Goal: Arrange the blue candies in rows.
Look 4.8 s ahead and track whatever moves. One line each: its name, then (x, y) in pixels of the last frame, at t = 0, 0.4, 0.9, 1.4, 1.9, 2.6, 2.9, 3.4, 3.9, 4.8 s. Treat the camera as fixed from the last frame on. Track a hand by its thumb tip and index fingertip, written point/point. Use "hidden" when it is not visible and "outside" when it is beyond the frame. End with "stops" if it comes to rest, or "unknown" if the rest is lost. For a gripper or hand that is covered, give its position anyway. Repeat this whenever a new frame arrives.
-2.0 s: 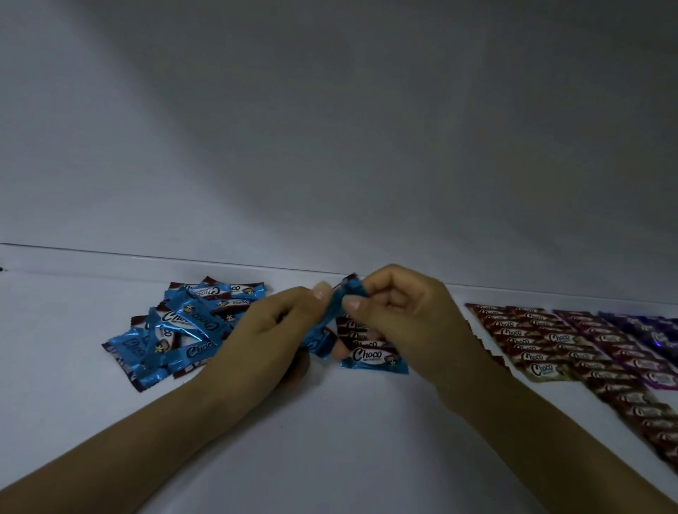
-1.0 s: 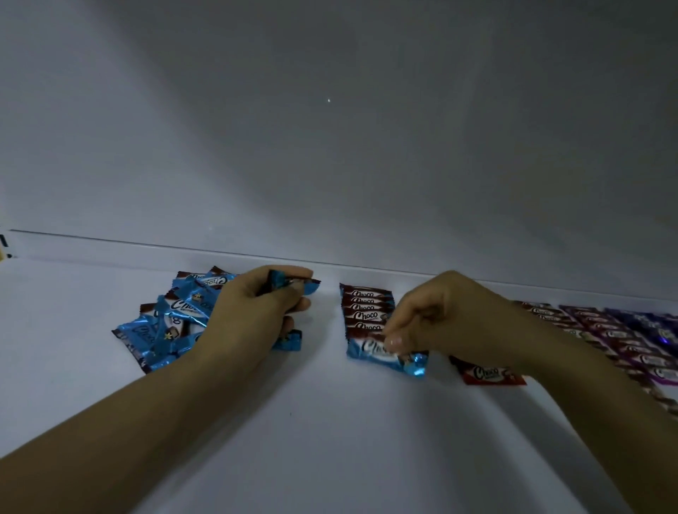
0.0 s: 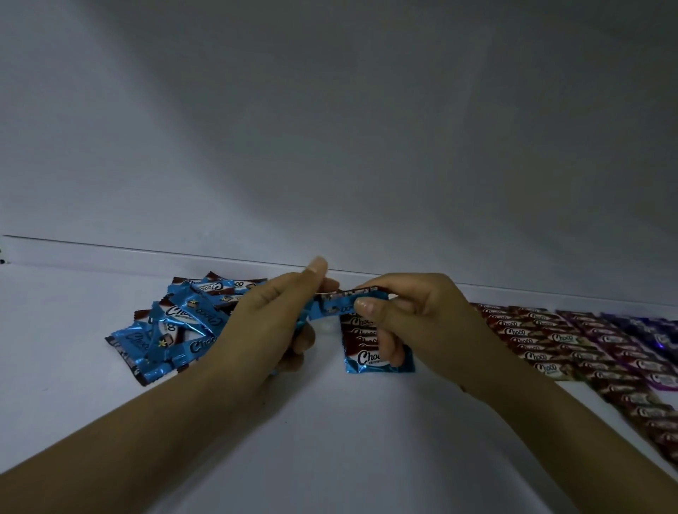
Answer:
blue Choco candy: (344, 303) (347, 314) (342, 294) (380, 350) (382, 374) (373, 374) (373, 374) hidden hidden hidden
blue Choco candy: hidden hidden hidden hidden (290, 300) (320, 301) (354, 277) (379, 366) (385, 386) (374, 377)
bunch of blue Choco candies: (191, 321) (191, 321) (191, 321) (191, 321) (191, 321) (191, 321) (191, 321) (191, 321) (191, 321) (232, 310)
left hand: (328, 266)/(347, 289) (341, 290)/(335, 325) (344, 308)/(332, 306) (287, 268)/(317, 292) (310, 283)/(343, 299) (300, 247)/(347, 228) (321, 266)/(340, 283) (314, 286)/(317, 250) (328, 301)/(339, 292) (254, 308)/(258, 276)
right hand: (360, 304)/(347, 306) (356, 307)/(338, 292) (335, 328)/(328, 311) (380, 327)/(368, 334) (380, 354)/(384, 362) (315, 319)/(316, 326) (364, 268)/(359, 288) (364, 355)/(365, 352) (361, 364)/(375, 365) (312, 345)/(348, 352)

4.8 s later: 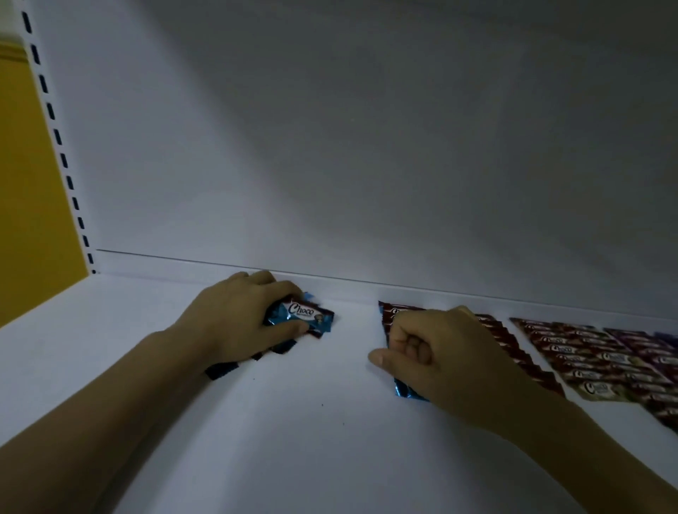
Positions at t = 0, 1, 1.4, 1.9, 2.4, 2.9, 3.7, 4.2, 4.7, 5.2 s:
bunch of blue Choco candies: (291, 321) (358, 356) (369, 361) (364, 335) (360, 349) (359, 348) (365, 352) (374, 363) (386, 395) (382, 386)
blue Choco candy: (301, 315) (397, 294) (425, 289) (455, 417) (440, 411) (434, 400) (440, 404) stops
blue Choco candy: hidden (410, 329) (406, 332) (392, 306) (395, 313) (394, 313) (398, 317) (409, 331) (440, 369) (475, 354)
left hand: (309, 320)/(309, 290) (400, 301)/(390, 331) (390, 311)/(395, 347) (382, 286)/(380, 325) (383, 292)/(389, 326) (381, 289)/(381, 325) (389, 293)/(391, 329) (399, 307)/(403, 350) (430, 356)/(437, 368) (414, 346)/(423, 358)
right hand: (367, 355)/(400, 364) (400, 284)/(396, 275) (429, 286)/(421, 275) (455, 404)/(457, 404) (445, 398)/(433, 387) (435, 387)/(424, 367) (422, 414)/(418, 375) (430, 398)/(423, 367) (470, 377)/(457, 376) (468, 365)/(487, 368)

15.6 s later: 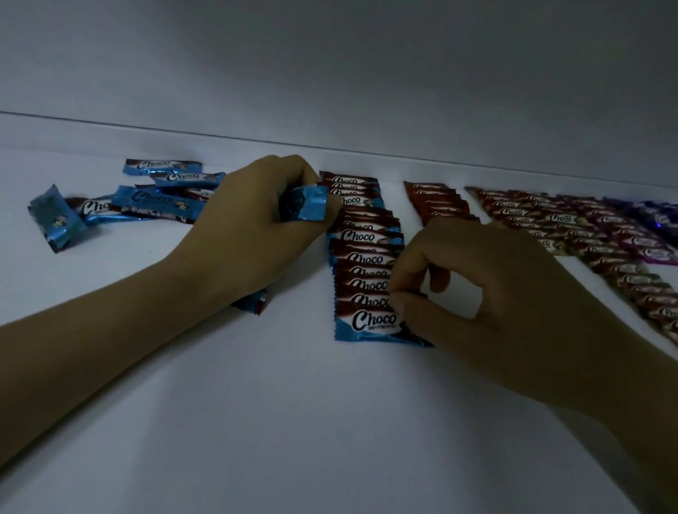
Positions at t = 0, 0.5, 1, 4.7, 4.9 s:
bunch of blue Choco candies: hidden hidden (331, 236) hidden (309, 251)

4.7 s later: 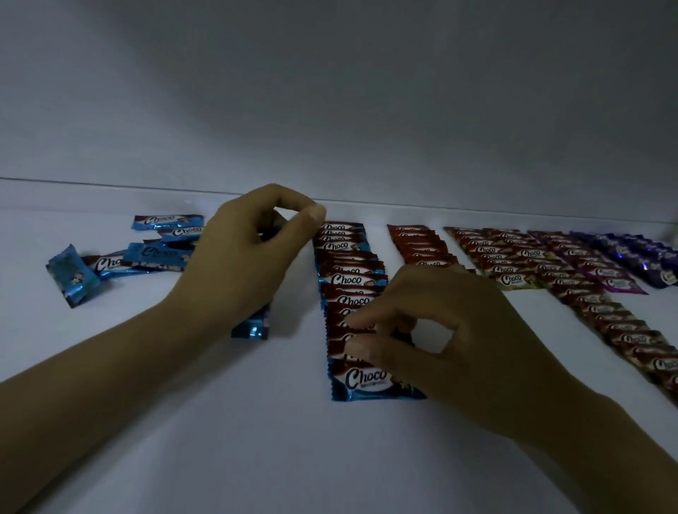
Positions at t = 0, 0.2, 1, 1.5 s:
bunch of blue Choco candies: hidden (302, 296) (319, 226) (275, 207)

